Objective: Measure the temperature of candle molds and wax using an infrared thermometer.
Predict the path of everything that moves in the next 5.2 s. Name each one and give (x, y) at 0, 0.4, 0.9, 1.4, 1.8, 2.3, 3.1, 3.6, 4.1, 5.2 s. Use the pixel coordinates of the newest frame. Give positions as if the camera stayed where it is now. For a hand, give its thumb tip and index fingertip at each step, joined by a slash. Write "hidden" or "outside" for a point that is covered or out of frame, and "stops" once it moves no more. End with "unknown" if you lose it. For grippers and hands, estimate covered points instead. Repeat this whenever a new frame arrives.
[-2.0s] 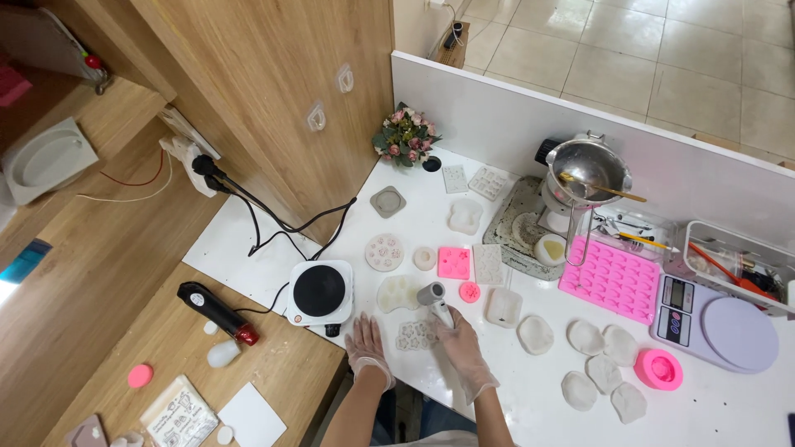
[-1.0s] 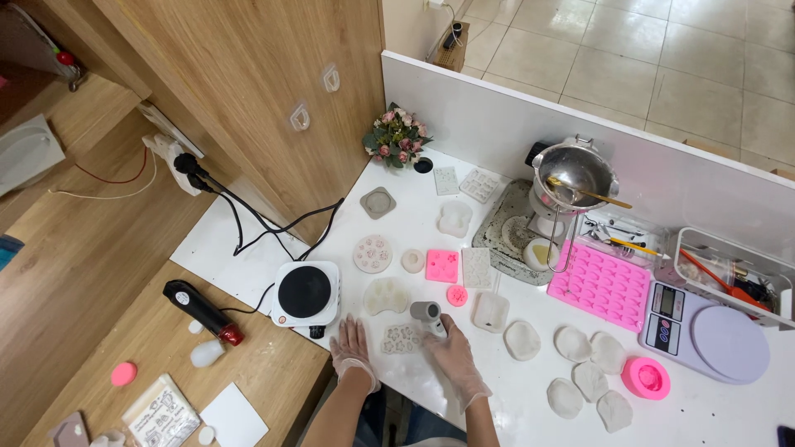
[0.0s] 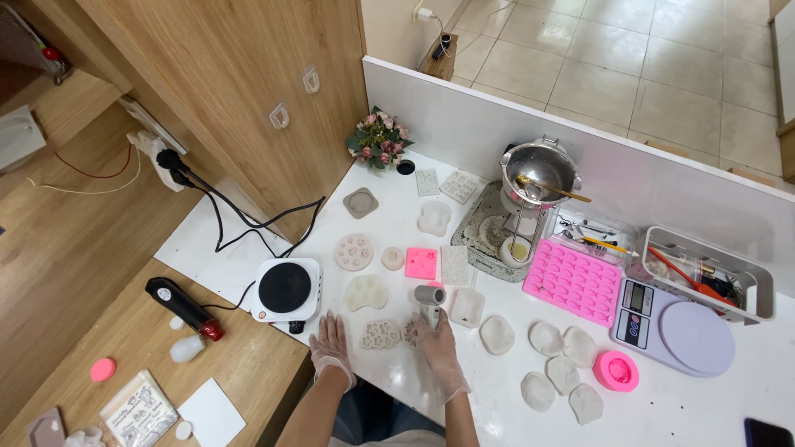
gray and white handheld device: (430, 300) (410, 306) (416, 299) (399, 314) (362, 325) (358, 324) (356, 324) (369, 341) (399, 332) (372, 362)
left hand: (342, 370)/(336, 319) (342, 375)/(335, 319) (336, 363)/(332, 316) (337, 380)/(334, 333) (335, 390)/(334, 341) (331, 392)/(335, 341) (330, 396)/(337, 343) (337, 397)/(338, 345) (328, 393)/(337, 340) (350, 362)/(335, 329)
right hand: (417, 320)/(428, 308) (405, 327)/(414, 317) (400, 313)/(406, 310) (381, 326)/(399, 323) (350, 344)/(375, 334) (349, 338)/(369, 329) (350, 341)/(367, 327) (364, 359)/(382, 346) (387, 348)/(405, 338) (374, 376)/(380, 357)

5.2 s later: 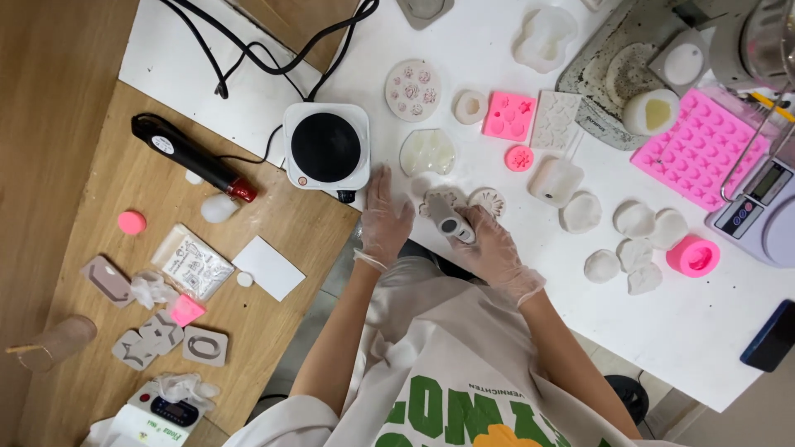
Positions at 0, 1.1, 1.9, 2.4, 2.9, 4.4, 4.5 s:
gray and white handheld device: (447, 220) (467, 191) (430, 163) (419, 154) (429, 128) (402, 161) (401, 160)
left hand: (410, 206)/(389, 166) (413, 167)/(380, 128) (412, 176)/(373, 129) (411, 169)/(374, 127) (411, 162)/(373, 125) (411, 169)/(371, 125) (409, 176)/(371, 125)
right hand: (450, 238)/(457, 215) (447, 199)/(464, 190) (418, 176)/(434, 159) (409, 168)/(424, 150) (414, 151)/(427, 131) (406, 170)/(413, 154) (405, 170)/(411, 154)

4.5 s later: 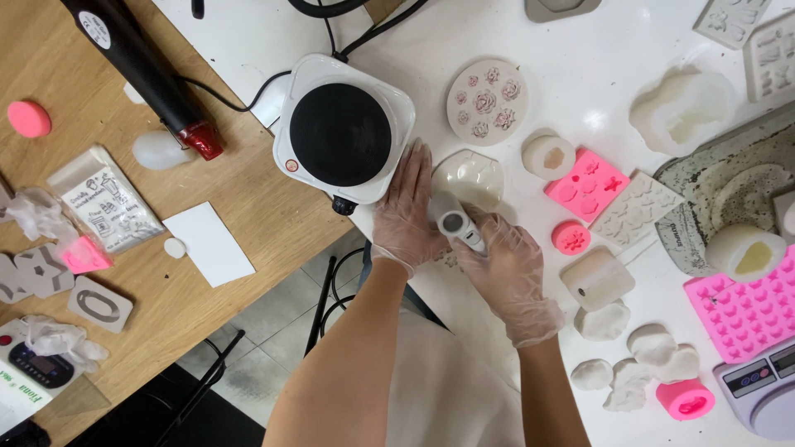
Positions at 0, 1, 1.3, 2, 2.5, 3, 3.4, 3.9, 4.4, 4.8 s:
gray and white handheld device: (453, 221) (480, 195) (489, 196) (501, 189) (451, 206) (477, 228) (505, 217) (491, 242) (510, 235) (513, 235)
left hand: (446, 227)/(427, 150) (455, 211)/(427, 150) (453, 209)/(426, 149) (453, 207)/(425, 144) (448, 217)/(424, 143) (451, 206)/(424, 145) stops
right hand: (454, 235)/(471, 220) (472, 212)/(490, 188) (477, 211)/(498, 192) (480, 202)/(510, 188) (445, 220)/(464, 199) (469, 238)/(488, 221) (485, 233)/(512, 213) (475, 251)/(498, 241) (493, 245)/(520, 232) (495, 246)/(522, 235)

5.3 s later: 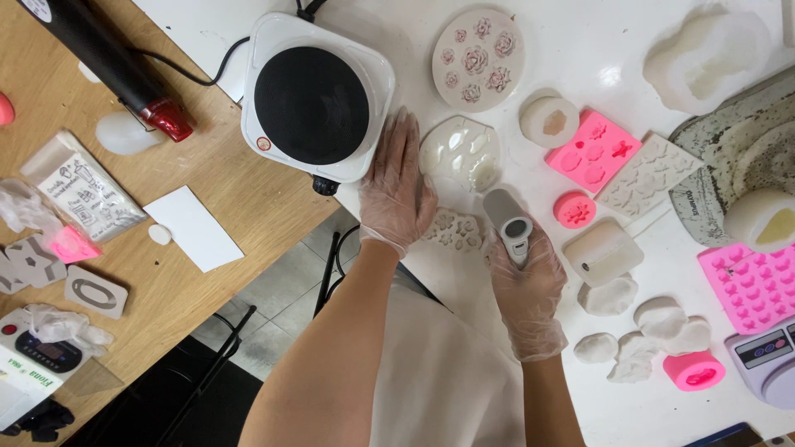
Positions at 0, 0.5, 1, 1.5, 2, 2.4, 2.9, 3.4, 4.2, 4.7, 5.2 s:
gray and white handheld device: (509, 223) (512, 221) (511, 219) (489, 213) (536, 204) (521, 211) (491, 196) (499, 207) (482, 205) (508, 205) (524, 205)
right hand: (491, 232)/(520, 219) (495, 235)/(523, 219) (493, 230)/(522, 215) (475, 220)/(503, 207) (506, 214)/(536, 200) (496, 223)/(523, 210) (475, 209)/(504, 195) (481, 221)/(508, 204) (465, 217)/(493, 199) (488, 217)/(517, 202) (498, 218)/(526, 205)

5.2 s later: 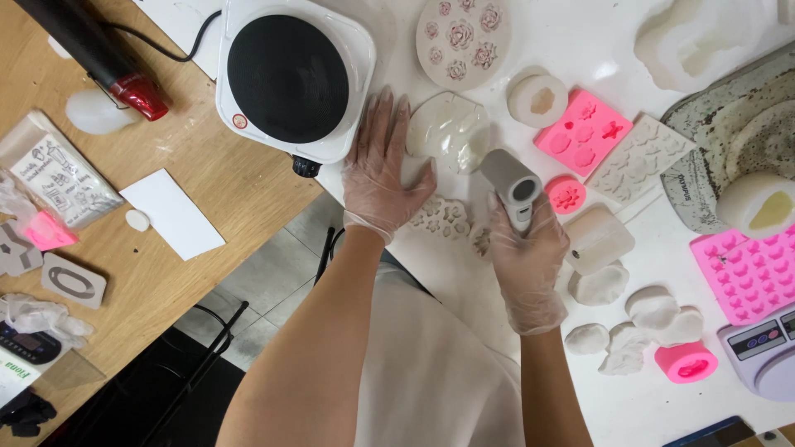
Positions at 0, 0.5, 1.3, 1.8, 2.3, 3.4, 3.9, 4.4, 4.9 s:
gray and white handheld device: (513, 184) (473, 186) (438, 175) (452, 197) (484, 171) (459, 209) (467, 163) (432, 199) (488, 161)
right hand: (487, 198)/(516, 184) (466, 204)/(490, 175) (439, 194)/(458, 163) (441, 210)/(462, 188) (468, 190)/(496, 167) (450, 225)/(472, 200) (451, 177)/(481, 151) (425, 211)/(447, 182) (473, 176)/(501, 148)

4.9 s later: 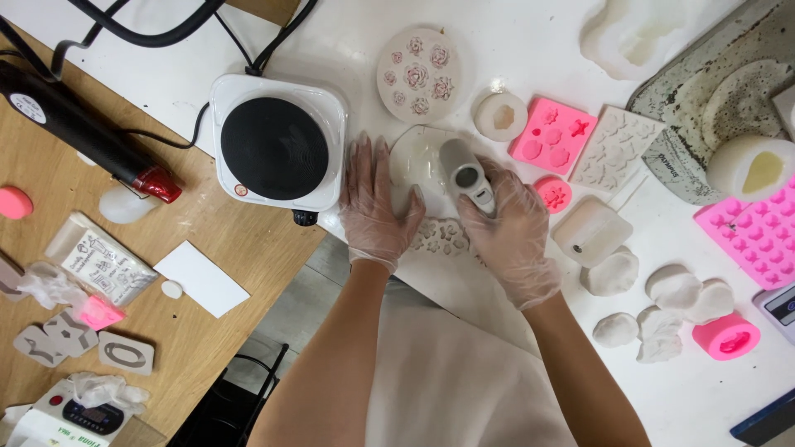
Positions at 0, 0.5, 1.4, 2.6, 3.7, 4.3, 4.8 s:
gray and white handheld device: (466, 175) (413, 196) (419, 184) (469, 196) (444, 193) (458, 167) (447, 173)
right hand: (456, 191)/(474, 162) (408, 207)/(425, 179) (413, 195)/(429, 164) (450, 210)/(473, 192) (436, 207)/(453, 180) (441, 187)/(460, 170) (435, 192)/(454, 166)

